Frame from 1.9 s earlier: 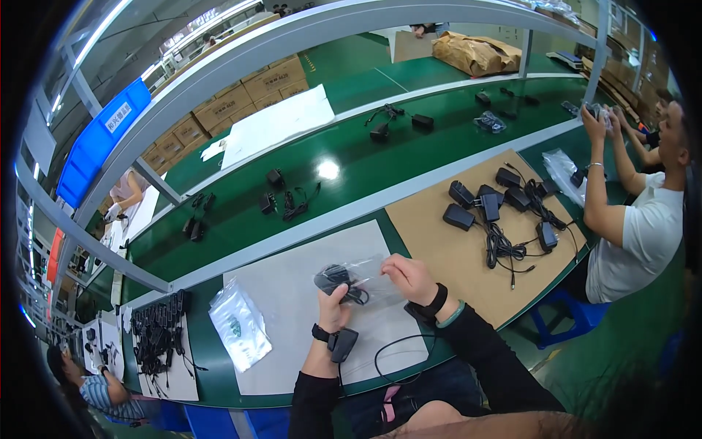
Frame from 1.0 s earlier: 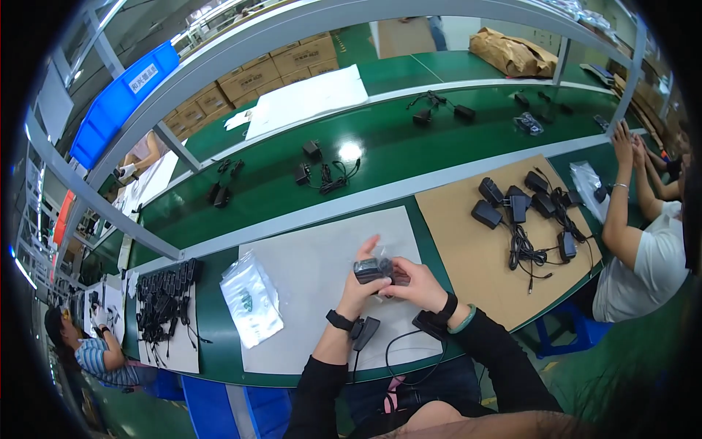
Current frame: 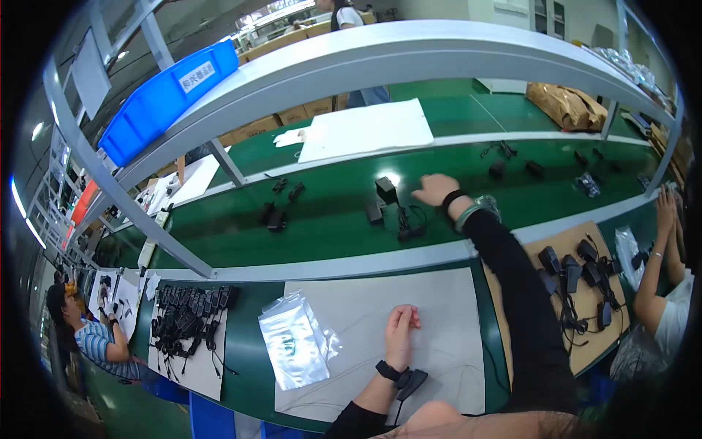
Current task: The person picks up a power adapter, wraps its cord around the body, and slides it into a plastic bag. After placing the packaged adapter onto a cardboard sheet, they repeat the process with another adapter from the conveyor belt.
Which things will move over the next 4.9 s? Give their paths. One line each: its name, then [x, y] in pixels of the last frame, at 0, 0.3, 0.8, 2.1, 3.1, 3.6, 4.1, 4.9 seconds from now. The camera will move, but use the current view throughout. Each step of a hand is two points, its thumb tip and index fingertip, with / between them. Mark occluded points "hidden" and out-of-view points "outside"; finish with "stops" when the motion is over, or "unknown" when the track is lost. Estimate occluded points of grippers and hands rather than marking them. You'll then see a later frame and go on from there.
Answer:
black power adapter with cord: [374, 213] [373, 207] [476, 172] [470, 344] [474, 341] [476, 331] [465, 346] [488, 321]
left hand: [405, 309]/[412, 310] [409, 311]/[416, 311] [398, 305]/[399, 302] [434, 321]/[432, 304] [452, 331]/[443, 304] [453, 330]/[450, 299] [447, 329]/[452, 318] [449, 337]/[451, 328]
right hand: [415, 195]/[426, 189] [370, 216]/[382, 199] [458, 158]/[451, 141] [455, 327]/[466, 309] [458, 321]/[461, 305] [452, 326]/[457, 298] [445, 341]/[443, 315] [478, 302]/[467, 283]

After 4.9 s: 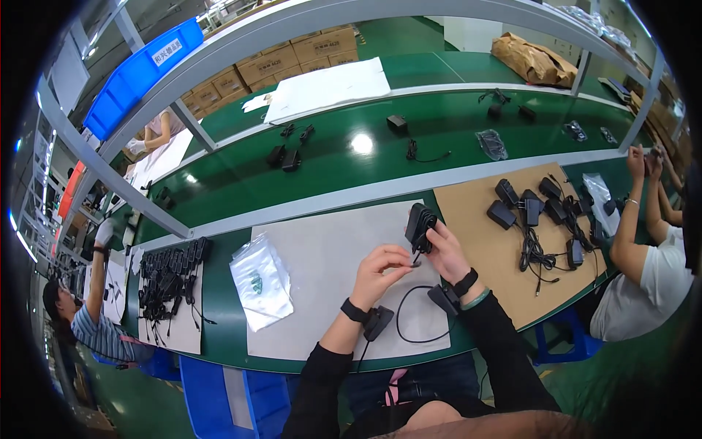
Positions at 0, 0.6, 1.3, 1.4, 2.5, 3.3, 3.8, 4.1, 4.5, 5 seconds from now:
black power adapter with cord: [420, 225] [399, 237] [398, 251] [401, 253] [406, 243] [403, 253] [409, 241] [409, 244] [412, 240] [403, 253]
clear plastic bag: hidden hidden hidden hidden [260, 282] [385, 230] [398, 220] [396, 222] [400, 221] [401, 236]
left hand: [404, 265]/[404, 254] [400, 250]/[393, 250] [403, 263]/[384, 235] [406, 264]/[388, 237] [267, 310]/[264, 299] [366, 248]/[380, 241] [376, 244]/[377, 235] [369, 245]/[367, 243] [370, 244]/[364, 248] [377, 248]/[374, 244]
right hand: [430, 229]/[419, 213] [403, 254]/[402, 230] [403, 267]/[401, 239] [407, 268]/[403, 242] [404, 254]/[402, 242] [407, 268]/[397, 238] [410, 255]/[410, 230] [407, 259]/[407, 231] [410, 261]/[406, 239] [402, 274]/[396, 260]

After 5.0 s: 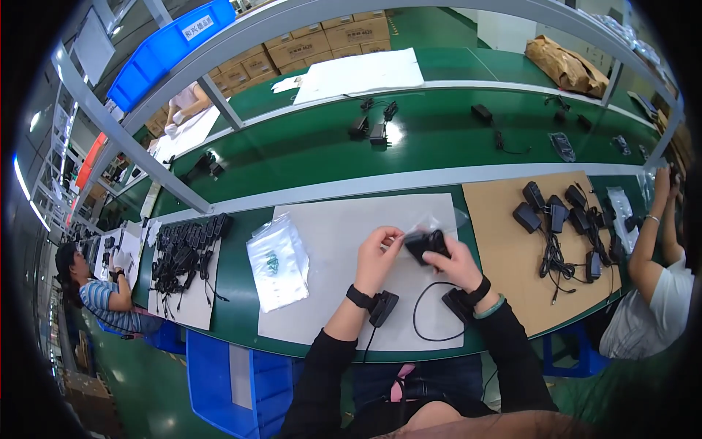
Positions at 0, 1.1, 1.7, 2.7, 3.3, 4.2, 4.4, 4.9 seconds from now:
black power adapter with cord: [427, 246] [438, 228] [443, 224] [438, 225] [430, 229] [442, 222] [434, 230] [414, 242]
clear plastic bag: [426, 228] [433, 213] [436, 222] [431, 225] [427, 230] [430, 224] [429, 230] [418, 242]
left hand: [401, 238]/[398, 235] [426, 254]/[425, 249] [423, 250]/[420, 247] [420, 249]/[419, 242] [425, 249]/[419, 229] [392, 246]/[393, 235] [396, 234]/[396, 226] [408, 253]/[406, 236]
right hand: [423, 267]/[418, 252] [439, 240]/[437, 230] [439, 238]/[441, 217] [435, 243]/[437, 225] [433, 242]/[433, 228] [442, 236]/[444, 226] [441, 237]/[441, 229] [428, 251]/[427, 234]

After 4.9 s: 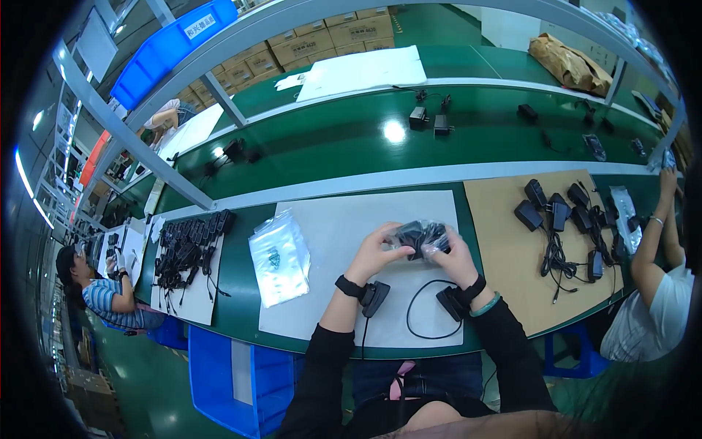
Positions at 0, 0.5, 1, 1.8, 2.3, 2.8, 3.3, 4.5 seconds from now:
black power adapter with cord: [416, 238] [415, 240] [414, 233] [402, 234] [397, 235] [404, 240] [406, 240] [467, 137]
clear plastic bag: [419, 238] [427, 238] [431, 236] [418, 237] [413, 236] [420, 238] [417, 235] [467, 137]
black power adapter with cord: [442, 125] [442, 125] [442, 125] [442, 125] [442, 125] [442, 125] [442, 125] [492, 113]
left hand: [409, 249]/[407, 232] [418, 251]/[415, 229] [418, 246]/[414, 224] [419, 242]/[413, 224] [402, 235]/[393, 217] [417, 247]/[400, 228] [416, 250]/[407, 227] [378, 239]/[383, 243]
right hand: [429, 247]/[429, 230] [431, 243]/[427, 227] [436, 239]/[438, 224] [433, 244]/[433, 234] [449, 241]/[447, 234] [458, 227]/[461, 220] [427, 251]/[432, 226] [475, 120]/[490, 110]

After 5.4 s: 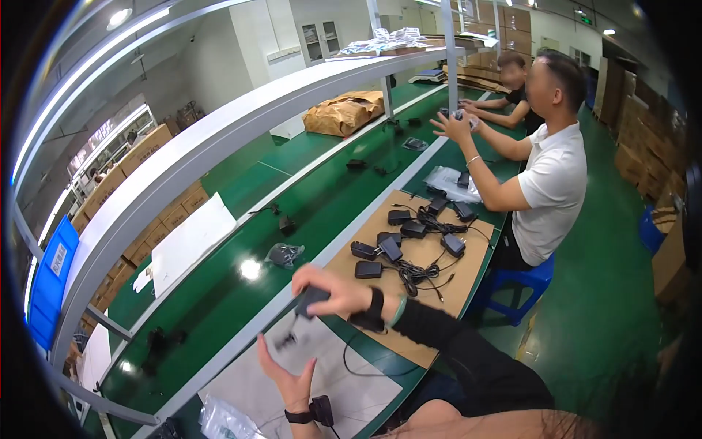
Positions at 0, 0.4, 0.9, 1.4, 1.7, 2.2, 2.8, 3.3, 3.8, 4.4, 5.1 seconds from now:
black power adapter with cord: [311, 301] [323, 317] [304, 355] [306, 353] [305, 353] [292, 357] [283, 356] [281, 346] [283, 353] [288, 393] [306, 344]
left hand: [294, 353]/[276, 347] [299, 364]/[299, 359] [288, 366]/[289, 358] [299, 360]/[288, 350] [309, 359]/[291, 349] [299, 361]/[291, 339] [290, 361]/[282, 347] [302, 362]/[299, 354] [316, 353]/[311, 351] [310, 381]/[295, 370] outside
right hand: [310, 310]/[297, 289] [317, 311]/[306, 300] [302, 359]/[296, 347] [301, 353]/[304, 340] [302, 347]/[305, 340] [313, 345]/[312, 323] [315, 347]/[302, 330] [317, 332]/[304, 321] [315, 346]/[305, 340] [320, 368]/[308, 358] [308, 354]/[305, 352]

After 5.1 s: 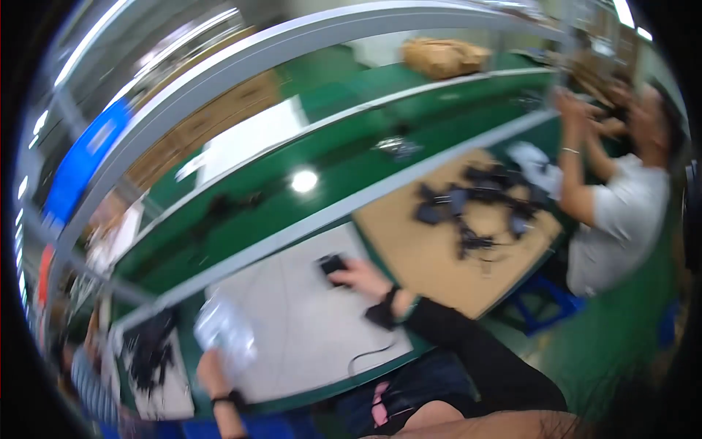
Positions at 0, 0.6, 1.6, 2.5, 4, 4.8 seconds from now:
black power adapter with cord: [333, 269] [321, 271] [338, 283] [332, 273] [340, 256] [339, 254]
clear plastic bag: [225, 333] [218, 342] [304, 272] [309, 264] [323, 249] [328, 259]
left hand: [214, 361]/[211, 356] [207, 357]/[202, 349] [301, 281]/[308, 278] [299, 281]/[295, 285] [338, 286]/[335, 282] [325, 291]/[312, 275]
right hand: [327, 279]/[325, 276] [321, 276]/[316, 269] [348, 289]/[334, 277] [342, 282]/[331, 261] [347, 260]/[340, 249] [344, 265]/[340, 247]

